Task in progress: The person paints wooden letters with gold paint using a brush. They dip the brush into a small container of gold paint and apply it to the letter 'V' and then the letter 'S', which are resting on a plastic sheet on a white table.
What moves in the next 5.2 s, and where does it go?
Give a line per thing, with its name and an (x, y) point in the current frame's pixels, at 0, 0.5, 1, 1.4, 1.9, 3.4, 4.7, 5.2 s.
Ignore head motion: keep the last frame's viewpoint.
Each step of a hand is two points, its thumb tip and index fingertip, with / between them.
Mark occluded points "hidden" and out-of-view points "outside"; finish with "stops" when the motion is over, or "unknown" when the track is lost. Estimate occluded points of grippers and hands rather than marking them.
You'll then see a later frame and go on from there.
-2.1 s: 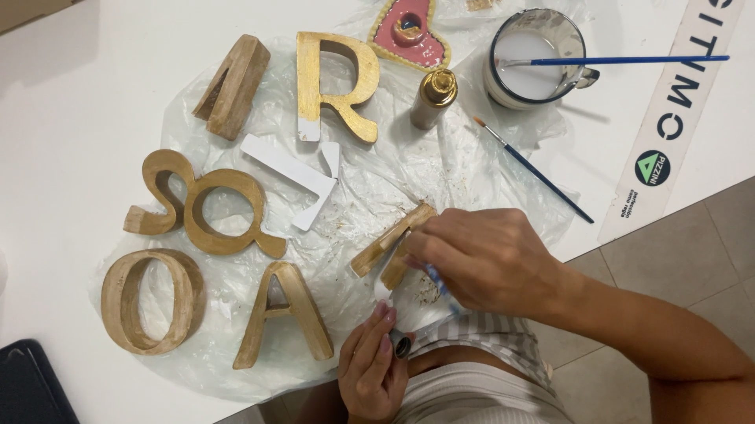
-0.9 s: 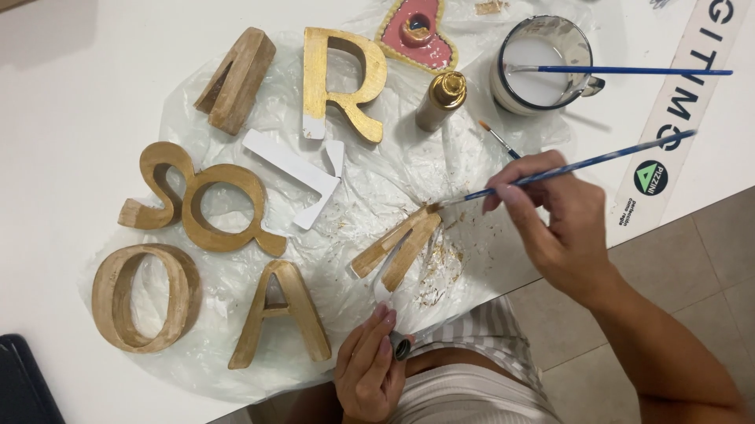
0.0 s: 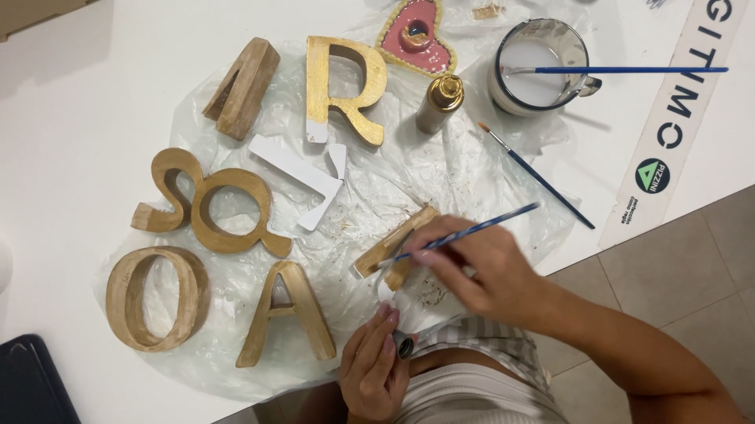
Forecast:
paint-stained blue paintbrush: (458, 236) (487, 219) (534, 192) (571, 179) (484, 238) (465, 258) (487, 256) (478, 257)
right hand: (419, 254)/(405, 252) (442, 233)/(428, 231) (477, 205)/(472, 208) (510, 188)/(500, 188) (450, 258)/(438, 261) (430, 280)/(416, 274) (452, 274)/(439, 272) (448, 275)/(433, 284)

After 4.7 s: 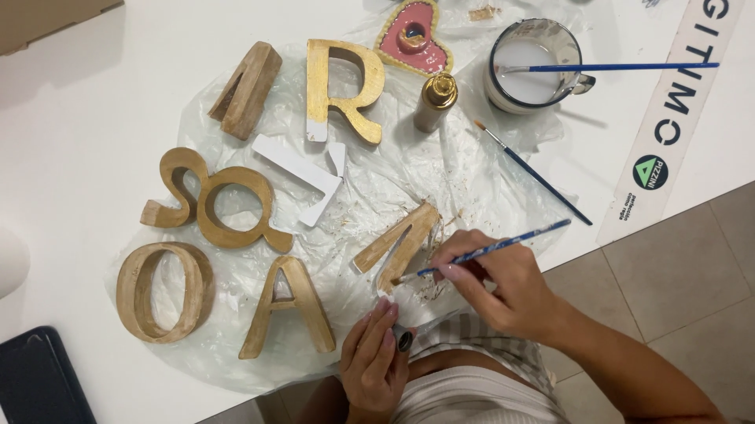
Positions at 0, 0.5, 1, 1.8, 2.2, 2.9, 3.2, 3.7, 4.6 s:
paint-stained blue paintbrush: (481, 251) (472, 251) (486, 212) (567, 256) (477, 328) (539, 306) (605, 229) (580, 210) (553, 194)
gold wooden letter V with white tips: (400, 244) (400, 244) (400, 244) (400, 244) (400, 244) (400, 244) (400, 244) (400, 244) (362, 267)
small cap of gold paint: (403, 339) (402, 342) (403, 341) (401, 361) (412, 387) (467, 328) (529, 245) (521, 232) (504, 223)
left hand: (408, 335)/(393, 331) (399, 340)/(391, 337) (407, 334)/(393, 334) (408, 357)/(388, 352) (428, 387)/(397, 376) (493, 354)/(451, 331) (396, 317)/(362, 311) (398, 309)/(375, 297) (351, 339)/(320, 331)
right hand: (447, 268)/(434, 267) (442, 268)/(429, 279) (455, 228)/(441, 238) (536, 291)/(499, 265) (427, 347)/(428, 341) (473, 339)/(484, 324) (518, 248)/(553, 233) (515, 242)/(526, 211) (499, 238)/(507, 209)

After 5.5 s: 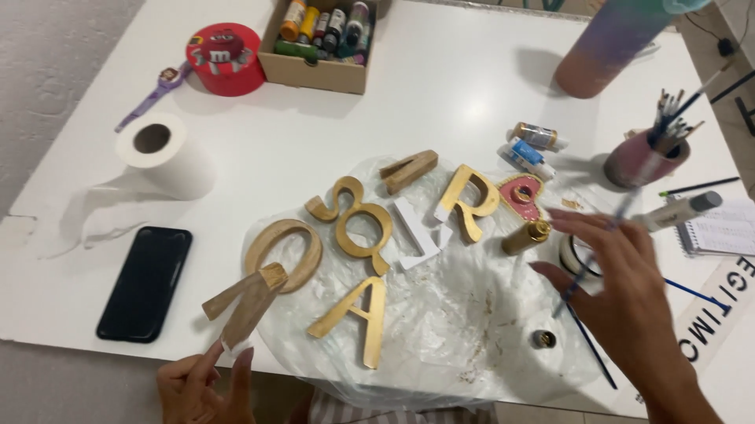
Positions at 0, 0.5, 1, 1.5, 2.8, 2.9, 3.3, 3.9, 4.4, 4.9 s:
paint-stained blue paintbrush: (635, 192) (394, 203) (384, 201) (379, 205) (327, 243) (329, 246) (342, 210) (393, 197) (401, 205) (409, 216)
gold wooden letter V with white tips: (247, 302) (199, 296) (210, 296) (221, 292) (218, 296) (219, 296) (222, 294) (231, 293) (230, 293) (236, 292)
joined gold letters S and Q: (353, 221) (351, 219) (349, 216) (343, 216) (337, 209) (338, 210) (329, 212) (341, 217) stops
left hand: (251, 352)/(223, 342) (204, 341)/(174, 341) (211, 343)/(183, 340) (221, 339)/(192, 335) (218, 341)/(190, 338) (218, 341)/(190, 338) (224, 340)/(192, 334) (232, 339)/(201, 334) (230, 341)/(199, 332) (237, 340)/(205, 332)
right hand: (532, 272)/(554, 221) (359, 272)/(379, 197) (355, 264)/(368, 209) (349, 260)/(357, 200) (309, 294)/(299, 220) (310, 295)/(302, 223) (315, 253)/(320, 186) (393, 200)/(357, 170) (396, 215)/(362, 176) (367, 258)/(374, 205)

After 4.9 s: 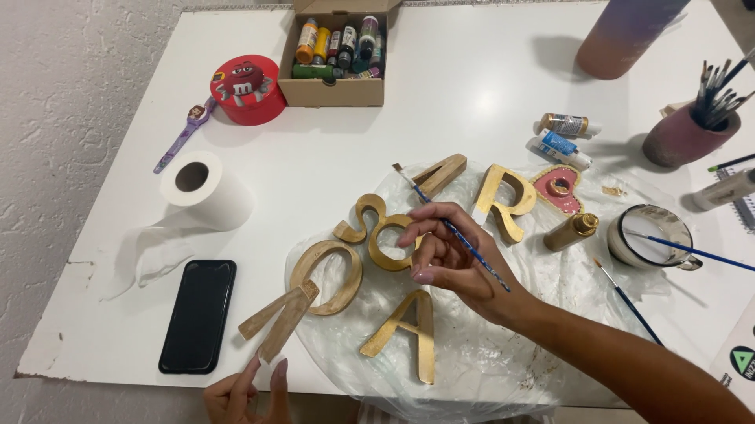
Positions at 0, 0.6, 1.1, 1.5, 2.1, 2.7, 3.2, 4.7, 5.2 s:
paint-stained blue paintbrush: (452, 228) (455, 235) (407, 222) (412, 206) (626, 261) (722, 305) outside (661, 338) (723, 348)
gold wooden letter V with white tips: (281, 317) (282, 318) (281, 318) (276, 315) (388, 225) (406, 238) stops
joined gold letters S and Q: (382, 234) (382, 234) (380, 236) (379, 219) (539, 243) (633, 281) (696, 309) (556, 341) (557, 340)
small cap of gold paint: hidden hidden hidden hidden (606, 338) (606, 338) (606, 338) (612, 337) (650, 335)
left hand: (288, 365)/(257, 359) (288, 367)/(258, 360) (288, 364)/(259, 357) (282, 363)/(254, 356) (360, 256)/(350, 233) (379, 259)/(364, 239) (528, 380)/(530, 365) (510, 372)/(515, 349) (523, 414)/(523, 394)
right hand: (414, 276)/(413, 221) (414, 274)/(409, 229) (384, 289)/(389, 204) (384, 265)/(391, 182) (619, 268)/(544, 207) (748, 327)/(649, 238) (687, 386)/outside (611, 347)/(625, 316) (648, 340)/(690, 322)

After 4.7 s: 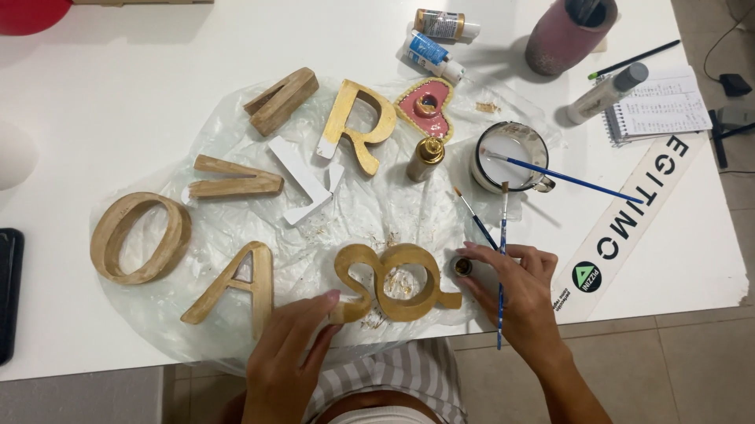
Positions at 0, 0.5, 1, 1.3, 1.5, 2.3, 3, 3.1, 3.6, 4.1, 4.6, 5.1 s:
paint-stained blue paintbrush: (501, 266) (548, 273) (505, 268) (538, 283) (503, 290) (555, 377) (573, 380) (583, 379) (585, 371) (614, 359) (611, 350) (479, 303)
joined gold letters S and Q: (392, 283) (381, 284) (379, 305) (368, 255) (369, 253) (369, 253) (369, 253) (369, 253) (369, 253) (369, 253) (369, 253) (384, 267)
small cap of gold paint: (462, 267) (491, 264) (467, 264) (478, 273) (442, 289) (456, 289) (469, 296) (470, 295) (476, 297) (470, 277) (464, 280) (464, 280)
left hand: (335, 322)/(334, 299) (320, 373)/(328, 350) (328, 379)/(330, 369) (345, 318)/(324, 305) (369, 326)/(348, 309) (448, 293)/(463, 275) (461, 297)/(477, 283) (466, 298)/(478, 278) (471, 302)/(484, 284) (475, 295)/(466, 262) (353, 322)/(337, 291) (343, 337)/(333, 307)
right hand: (460, 277)/(469, 247) (489, 269)/(520, 250) (464, 275)/(478, 243) (469, 282)/(509, 258) (433, 298)/(471, 267) (579, 399)/(535, 365) (567, 369)/(532, 353) (580, 367)/(544, 352) (580, 359)/(547, 346) (628, 357)/(591, 348) (635, 364)/(603, 331) (421, 312)/(450, 311)

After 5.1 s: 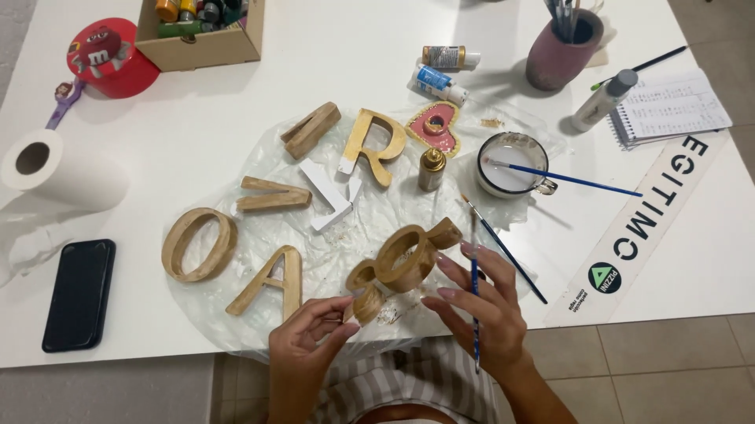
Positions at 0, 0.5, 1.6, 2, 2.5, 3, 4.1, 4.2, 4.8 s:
paint-stained blue paintbrush: (475, 289) (458, 283) (543, 350) (430, 371) (451, 336) (455, 349) (464, 349) (467, 348) (458, 358)
joined gold letters S and Q: (396, 266) (392, 265) (363, 248) (375, 255) (386, 259) stops
left hand: (357, 324)/(350, 299) (357, 326)/(347, 297) (327, 303)/(304, 294) (341, 313)/(320, 311) (349, 318)/(323, 309) (349, 318)/(325, 309) (353, 320)/(328, 309) stops
right hand: (425, 300)/(446, 293) (428, 280)/(436, 290) (556, 384)/(550, 352) (444, 384)/(432, 375) (448, 332)/(435, 330) (443, 341)/(439, 336) (447, 341)/(439, 334) (447, 338)/(438, 331) (432, 341)/(427, 334)

